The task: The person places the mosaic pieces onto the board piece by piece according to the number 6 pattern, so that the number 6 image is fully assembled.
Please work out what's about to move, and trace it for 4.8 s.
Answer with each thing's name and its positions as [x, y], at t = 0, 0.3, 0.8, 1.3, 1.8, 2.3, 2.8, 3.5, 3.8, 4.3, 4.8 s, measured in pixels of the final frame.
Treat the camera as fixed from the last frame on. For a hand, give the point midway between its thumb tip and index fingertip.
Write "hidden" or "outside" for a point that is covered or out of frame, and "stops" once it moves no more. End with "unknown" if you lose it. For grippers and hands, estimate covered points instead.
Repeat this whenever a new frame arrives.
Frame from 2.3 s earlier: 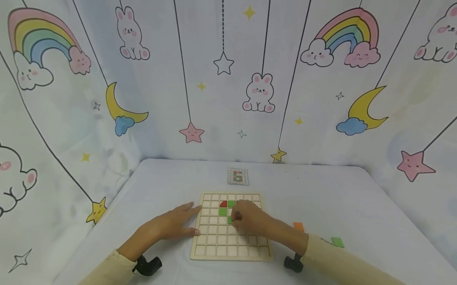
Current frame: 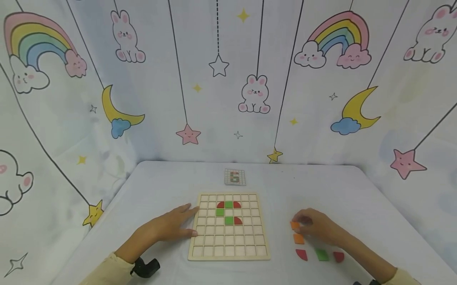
orange square tile: [296, 226] [295, 224] [276, 215] [238, 212] [221, 216] [220, 220] stops
right hand: [297, 228] [296, 226] [277, 217] [240, 214] [220, 219] [220, 224] [221, 225] [278, 215] [310, 216] [333, 238] [333, 240]

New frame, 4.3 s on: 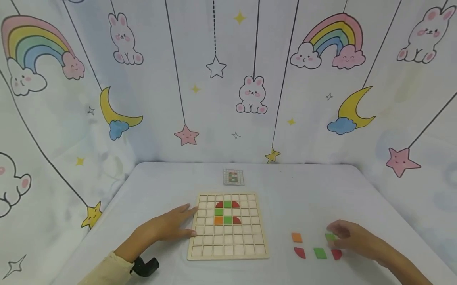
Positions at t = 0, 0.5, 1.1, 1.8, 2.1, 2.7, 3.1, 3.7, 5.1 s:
green square tile: [331, 237] [331, 237] [328, 234] [280, 221] [255, 221] [239, 228] stops
right hand: [330, 236] [331, 238] [328, 235] [279, 223] [256, 225] [238, 231] [237, 232] [243, 232] [298, 235]

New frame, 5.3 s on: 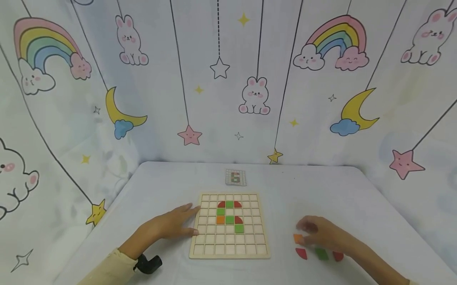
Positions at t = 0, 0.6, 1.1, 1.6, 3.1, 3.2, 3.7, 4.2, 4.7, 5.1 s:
orange square tile: [298, 238] [298, 237] [295, 233] [269, 223] [221, 228] stops
right hand: [300, 237] [301, 240] [297, 235] [272, 226] [221, 232] [221, 233] [229, 231] [270, 226] [317, 233] [338, 253]

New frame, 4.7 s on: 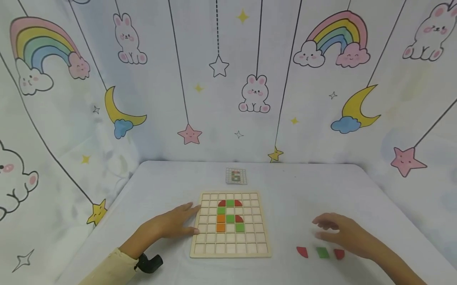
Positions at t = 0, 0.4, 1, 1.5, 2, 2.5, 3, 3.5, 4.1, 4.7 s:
red quarter-circle tile: [338, 253] [338, 253] [336, 251] [328, 249] [328, 249] [312, 235] [271, 232] [245, 235] [241, 238] [239, 237]
right hand: [317, 232] [338, 251] [339, 252] [329, 250] [328, 251] [312, 240] [271, 238] [246, 241] [241, 244] [242, 242]

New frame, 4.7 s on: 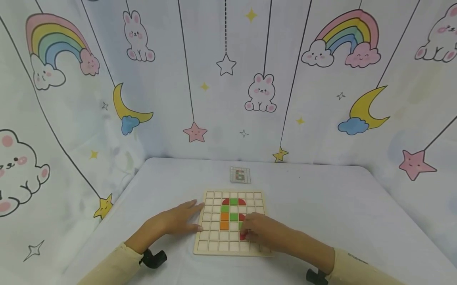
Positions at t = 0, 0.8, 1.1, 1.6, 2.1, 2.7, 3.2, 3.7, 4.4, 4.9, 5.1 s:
green square tile: [321, 254] [321, 254] [321, 254] [321, 254] [322, 254] [320, 251] [307, 237] [272, 225] [236, 233] [234, 235] [234, 235]
right hand: [245, 241] [259, 234] [285, 233] [322, 252] [326, 256] [324, 253] [310, 240] [274, 228] [237, 237] [234, 239] [234, 240]

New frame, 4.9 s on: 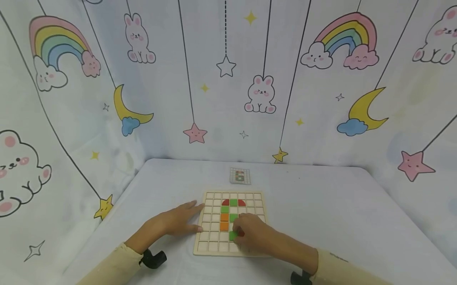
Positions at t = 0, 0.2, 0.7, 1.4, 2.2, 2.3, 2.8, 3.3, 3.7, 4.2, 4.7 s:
red quarter-circle tile: [306, 253] [306, 253] [306, 253] [306, 253] [305, 252] [305, 251] [301, 248] [280, 237] [255, 229] [230, 230] [224, 235]
right hand: [234, 240] [233, 240] [234, 242] [279, 232] [306, 254] [306, 254] [301, 251] [280, 242] [255, 236] [230, 235] [224, 241]

